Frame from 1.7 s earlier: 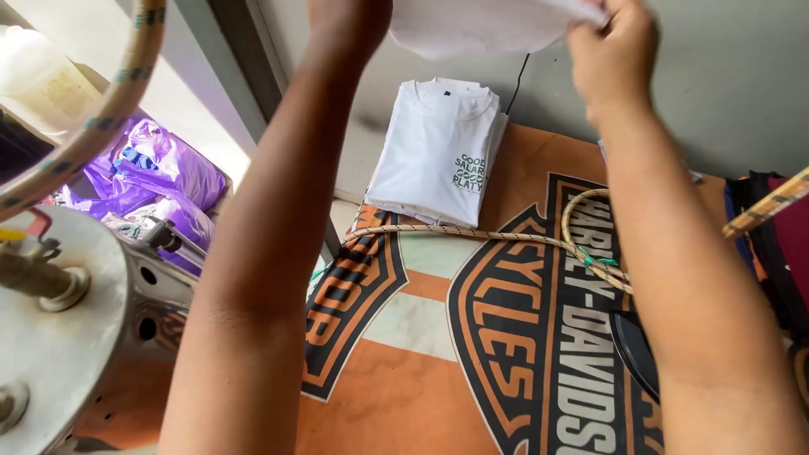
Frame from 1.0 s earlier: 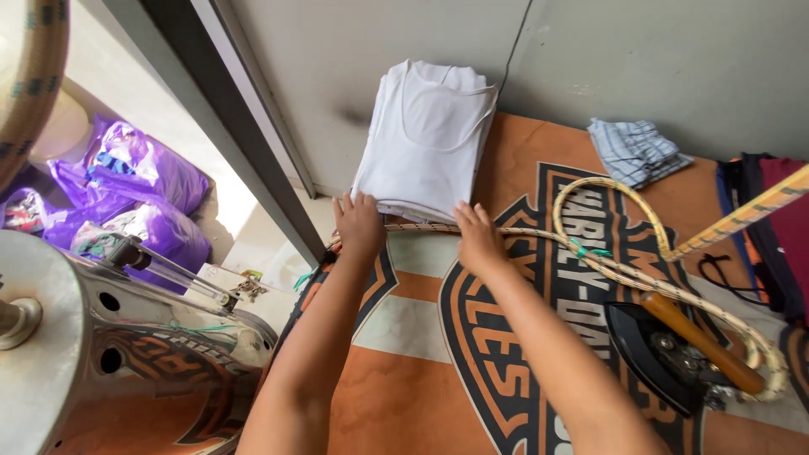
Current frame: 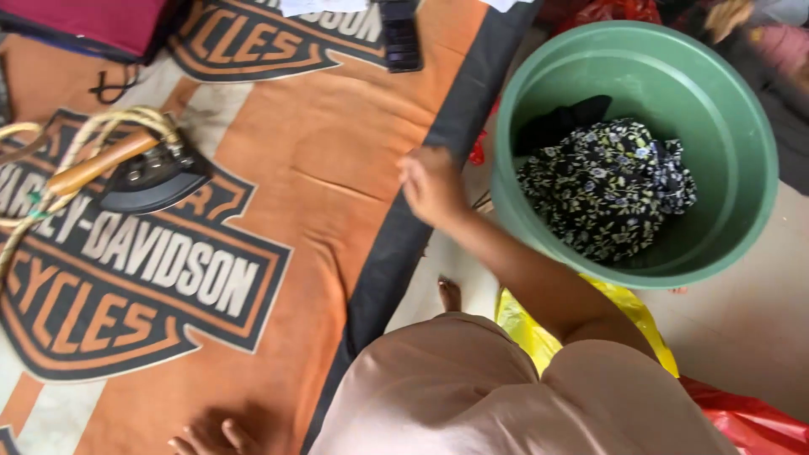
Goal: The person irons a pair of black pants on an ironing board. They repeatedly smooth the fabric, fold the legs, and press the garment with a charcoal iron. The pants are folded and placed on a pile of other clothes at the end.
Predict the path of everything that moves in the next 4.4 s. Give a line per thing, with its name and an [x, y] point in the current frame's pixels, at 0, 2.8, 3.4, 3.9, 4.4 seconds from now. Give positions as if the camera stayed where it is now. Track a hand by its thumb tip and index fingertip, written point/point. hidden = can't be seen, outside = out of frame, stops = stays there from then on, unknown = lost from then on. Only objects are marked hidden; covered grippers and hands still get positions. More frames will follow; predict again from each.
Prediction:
black pants: [559, 124] [307, 203] [259, 355] [250, 346] [374, 324]

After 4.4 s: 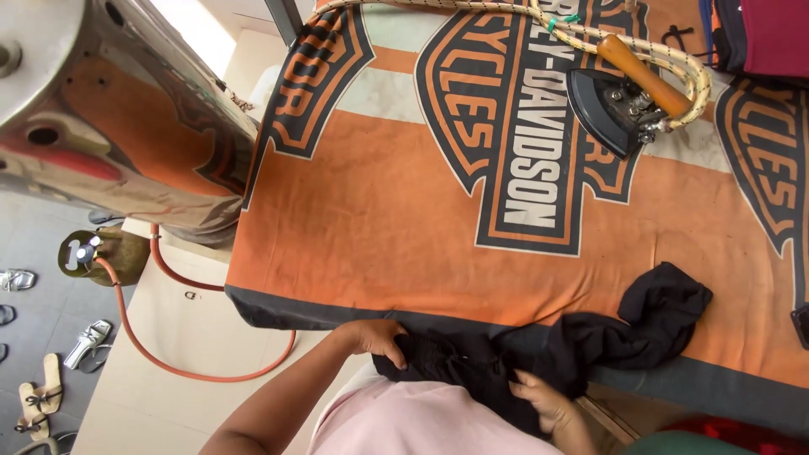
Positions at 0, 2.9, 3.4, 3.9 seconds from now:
black pants: [531, 354] [421, 323] [441, 373] [490, 264]
left hand: [404, 370]/[410, 361] [414, 328]/[416, 309] [421, 367]/[432, 360] [444, 221]/[474, 187]

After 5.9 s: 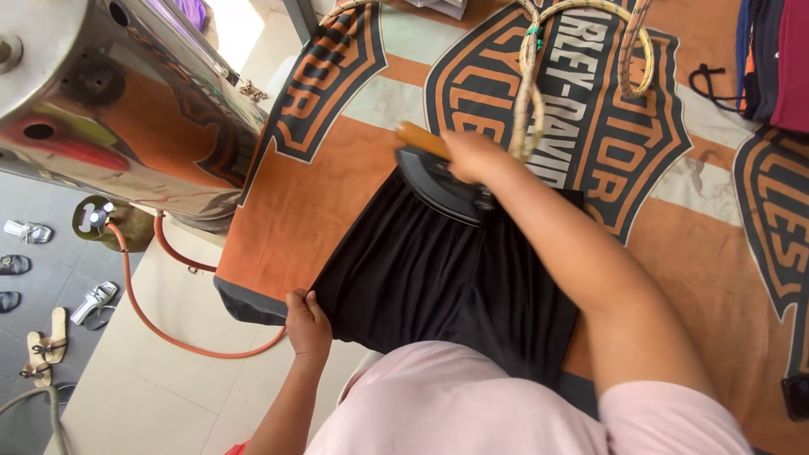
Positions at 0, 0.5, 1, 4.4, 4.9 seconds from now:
black pants: [449, 284] [477, 263] [480, 256] hidden hidden
iron with wooden handle: [442, 179] [618, 198] [604, 110] stops
left hand: [309, 293]/[308, 298] [361, 250]/[357, 243] [466, 184]/[462, 163] unknown
right hand: [451, 170]/[446, 139] [652, 202]/[639, 190] [632, 113]/[633, 92] unknown

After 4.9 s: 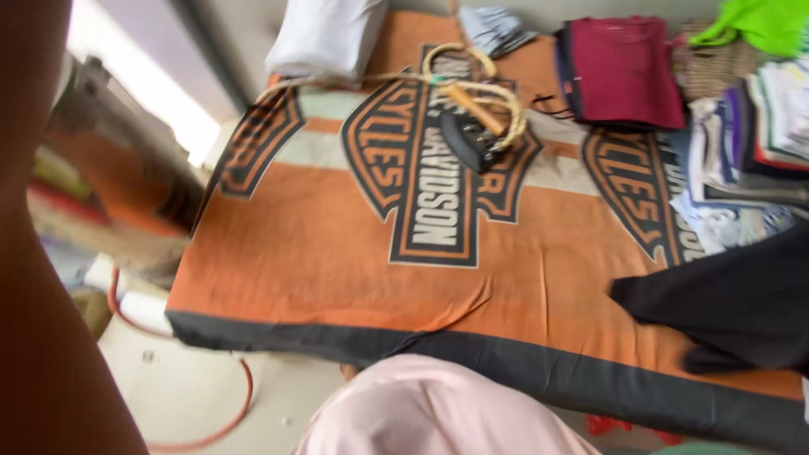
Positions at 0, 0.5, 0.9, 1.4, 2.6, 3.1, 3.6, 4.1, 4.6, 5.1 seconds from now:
black pants: hidden [376, 214] [433, 246] [409, 246] [459, 240] [438, 236] [418, 258] [418, 251] [427, 249] [427, 252]

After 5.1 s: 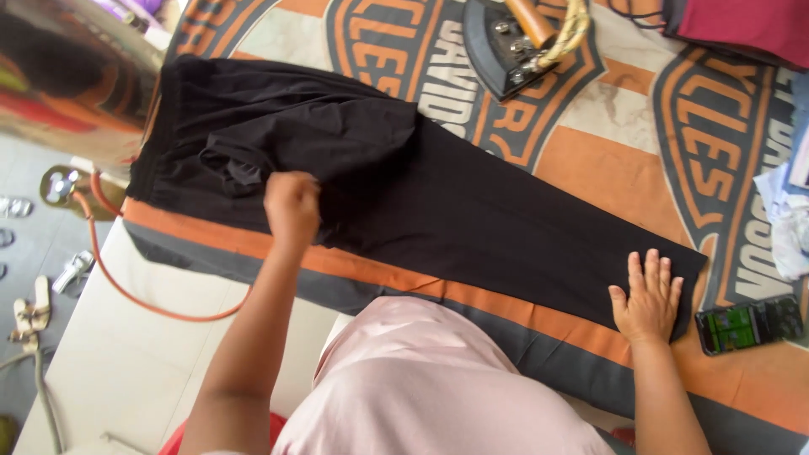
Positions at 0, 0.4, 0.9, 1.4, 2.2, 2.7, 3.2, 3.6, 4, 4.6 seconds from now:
black pants: [404, 190] [384, 187] [376, 188] [383, 188] [387, 192] [387, 192] [387, 192] [371, 177] [364, 182] [366, 191]
iron with wooden handle: [509, 40] [509, 40] [509, 40] [509, 40] [509, 40] [509, 40] [492, 29] [499, 36] [477, 177] [261, 63]
left hand: [310, 190]/[320, 192] [187, 210]/[182, 233] [208, 214]/[202, 223] [377, 264]/[381, 264] [407, 283]/[420, 266] [383, 279]/[389, 256] [364, 281]/[366, 257] [366, 152]/[351, 126] [289, 112]/[287, 104] [158, 182]/[111, 180]
right hand: [611, 287]/[632, 254] [611, 290]/[635, 255] [641, 278]/[661, 249] [689, 254]/[695, 266] [650, 329]/[655, 312] [673, 269]/[674, 250] [508, 31]/outside [499, 33]/outside [487, 167]/[472, 138] [244, 50]/[244, 29]

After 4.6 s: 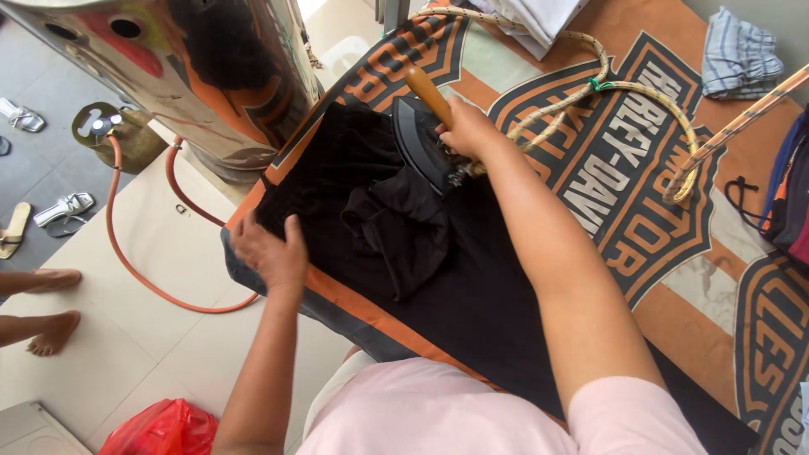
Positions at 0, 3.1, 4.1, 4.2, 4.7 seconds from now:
black pants: [468, 259] [468, 259] [460, 268] [452, 274] [480, 288]
iron with wooden handle: [430, 139] [583, 324] [544, 322] [503, 321] [460, 328]
left hand: [298, 219]/[260, 206] [306, 247]/[287, 239] [387, 238]/[392, 229] [397, 248]/[402, 232] [482, 298]/[486, 276]
right hand: [439, 137]/[445, 118] outside [562, 341]/[559, 305] [513, 337]/[517, 302] [467, 337]/[460, 330]

